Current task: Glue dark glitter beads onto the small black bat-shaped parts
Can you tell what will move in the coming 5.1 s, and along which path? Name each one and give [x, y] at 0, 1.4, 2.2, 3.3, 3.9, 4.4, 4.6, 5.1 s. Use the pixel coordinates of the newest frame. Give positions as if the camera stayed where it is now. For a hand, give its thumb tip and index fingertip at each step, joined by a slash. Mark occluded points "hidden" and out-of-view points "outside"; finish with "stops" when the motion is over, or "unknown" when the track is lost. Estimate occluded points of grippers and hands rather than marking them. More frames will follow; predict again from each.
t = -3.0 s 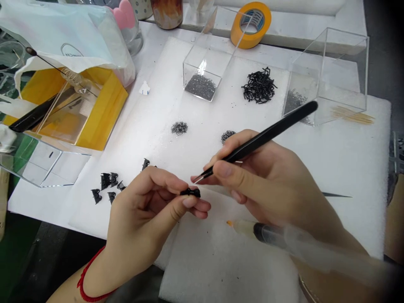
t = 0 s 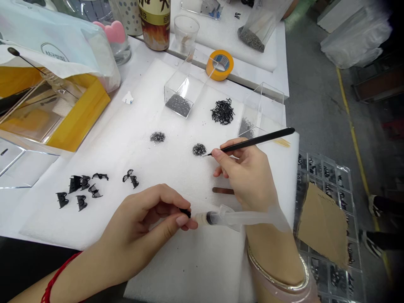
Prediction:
black tweezers: [251, 142] [252, 146] [252, 143] [236, 170] [243, 171] [237, 170] [238, 170] [234, 170]
clear glue syringe with orange tip: [243, 219] [239, 217] [242, 215] [238, 236] [236, 238] [236, 238] [236, 238] [234, 232]
small black bat-shaped part: [186, 213] [185, 214] [186, 213] [171, 189] [170, 189] [172, 190] [171, 190] [174, 196]
left hand: [186, 215]/[189, 211] [184, 216]/[190, 212] [186, 213]/[190, 209] [170, 193]/[166, 193] [173, 191]/[162, 191] [171, 192]/[163, 193] [172, 192]/[164, 193] [172, 198]/[167, 201]
right hand: [213, 148]/[220, 149] [210, 159]/[219, 157] [210, 154]/[220, 155] [185, 175]/[202, 179] [187, 175]/[202, 178] [185, 176]/[199, 178] [184, 179]/[198, 178] [188, 178]/[204, 181]

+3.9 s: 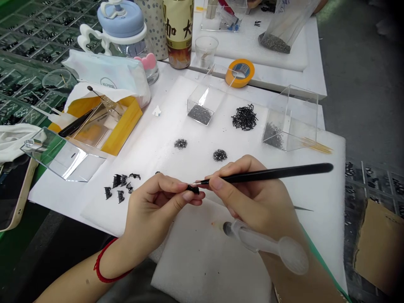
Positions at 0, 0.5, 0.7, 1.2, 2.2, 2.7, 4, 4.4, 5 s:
black tweezers: [265, 175] [260, 175] [261, 175] [256, 174] [206, 135] [203, 136] [202, 135] [203, 134] [194, 137]
clear glue syringe with orange tip: [260, 241] [260, 242] [260, 242] [257, 234] [255, 222] [254, 219] [254, 219] [258, 219] [234, 211]
small black bat-shaped part: [193, 189] [194, 191] [194, 191] [197, 196] [186, 209] [189, 205] [192, 207] [192, 207] [166, 187]
left hand: [195, 193]/[186, 191] [194, 193]/[187, 193] [194, 194]/[187, 193] [195, 199]/[191, 200] [191, 213]/[183, 210] [193, 210]/[190, 204] [193, 212]/[192, 204] [193, 212]/[193, 206] [172, 186]/[167, 182]
right hand: [209, 177]/[223, 181] [207, 178]/[220, 181] [206, 181]/[219, 181] [210, 180]/[225, 184] [175, 144]/[184, 144] [175, 146]/[182, 147] [173, 147]/[180, 147] [175, 148]/[181, 149] [179, 154]/[185, 149]

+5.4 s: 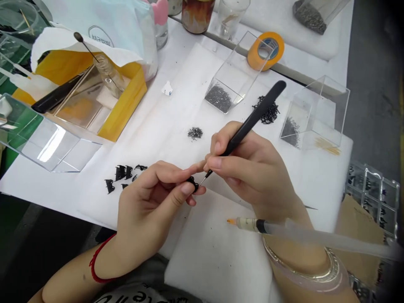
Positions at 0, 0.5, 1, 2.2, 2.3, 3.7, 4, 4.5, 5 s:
black tweezers: [244, 131] [247, 130] [243, 133] [247, 132] [247, 133] [272, 124] [261, 129] [251, 128] [253, 132]
clear glue syringe with orange tip: [312, 237] [317, 241] [321, 244] [313, 244] [314, 244] [309, 234] [313, 234] [306, 234] [311, 236]
small black bat-shaped part: [193, 183] [193, 182] [192, 182] [190, 183] [190, 183] [143, 168] [143, 163] stops
small black bat-shaped part: [167, 170] [167, 170] [167, 170] [167, 170] [167, 170] [167, 170] [170, 169] [171, 173] [202, 234]
left hand: [191, 186]/[195, 179] [192, 185]/[196, 177] [190, 186]/[194, 181] [190, 186]/[192, 181] [190, 185]/[191, 180] [136, 169]/[142, 163] [164, 175]/[171, 164] [172, 186]/[177, 184] [210, 259]/[208, 234]
right hand: [206, 160]/[221, 153] [206, 159]/[221, 154] [204, 157]/[216, 152] [206, 164]/[219, 156] [206, 165]/[219, 156] [217, 132]/[228, 127] [210, 134]/[219, 134] [206, 134]/[214, 135] [208, 141]/[215, 140]

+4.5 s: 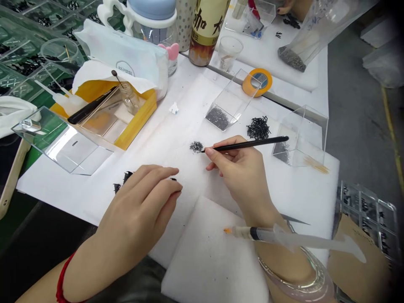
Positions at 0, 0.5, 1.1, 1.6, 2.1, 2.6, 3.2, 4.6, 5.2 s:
black tweezers: [244, 145] [246, 149] [242, 144] [243, 144] [243, 143] [241, 143] [232, 149] [230, 152] [228, 151]
small black bat-shaped part: [174, 180] [200, 239] [203, 229] [205, 223] [205, 223] [205, 219] [187, 190] stops
left hand: [174, 191]/[179, 190] [207, 260]/[205, 236] [210, 243]/[212, 227] [203, 231]/[215, 216] [203, 230]/[211, 220] [202, 225]/[210, 217] [191, 196]/[190, 185] [191, 197]/[191, 188] [192, 197]/[190, 188]
right hand: [206, 148]/[213, 149] [208, 153]/[213, 153] [207, 149]/[215, 149] [208, 148]/[215, 148] [207, 148]/[215, 148] [206, 148]/[214, 148] [205, 175]/[206, 172] [201, 181]/[205, 175] [200, 182]/[203, 177]

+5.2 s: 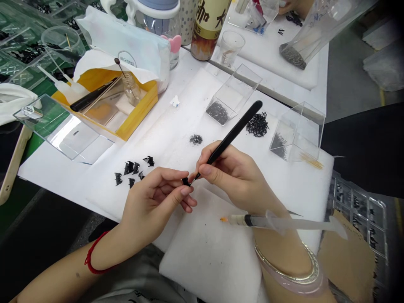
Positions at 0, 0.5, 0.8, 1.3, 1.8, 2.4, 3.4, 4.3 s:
black tweezers: [227, 141] [228, 141] [229, 141] [227, 142] [228, 141] [246, 145] stops
clear glue syringe with orange tip: [284, 224] [285, 225] [284, 224] [284, 224] [284, 226] [282, 237] [282, 237] [278, 236]
small black bat-shaped part: [186, 182] [186, 182] [186, 182] [186, 183] [185, 183] [177, 181] stops
left hand: [191, 185]/[189, 177] [191, 188]/[191, 178] [189, 187]/[190, 178] [189, 187]/[191, 178] [187, 187]/[190, 178] [184, 187]/[176, 184] stops

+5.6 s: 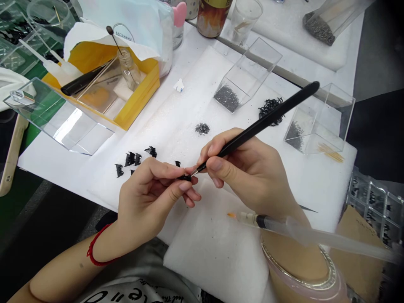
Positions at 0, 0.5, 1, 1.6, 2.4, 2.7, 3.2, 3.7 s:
black tweezers: [255, 129] [252, 130] [253, 128] [245, 132] [342, 130] [309, 143] [304, 145] [301, 149]
clear glue syringe with orange tip: [309, 237] [308, 234] [306, 235] [318, 238] [275, 221] [272, 221] [268, 219] [289, 225]
small black bat-shaped part: [185, 178] [186, 180] [187, 182] [187, 180] [194, 192] [205, 206] [211, 212] [227, 188]
left hand: [187, 185]/[187, 176] [187, 187]/[190, 178] [188, 187]/[190, 180] [188, 186]/[190, 177] [198, 193]/[193, 185] [219, 210]/[205, 203] [223, 213]/[212, 209] [236, 192]/[226, 186]
right hand: [205, 162]/[212, 158] [205, 165]/[212, 158] [204, 163]/[212, 162] [204, 160]/[210, 158] [290, 133]/[294, 134] [265, 144]/[268, 146] [260, 147]/[266, 149] [270, 148]/[268, 153]

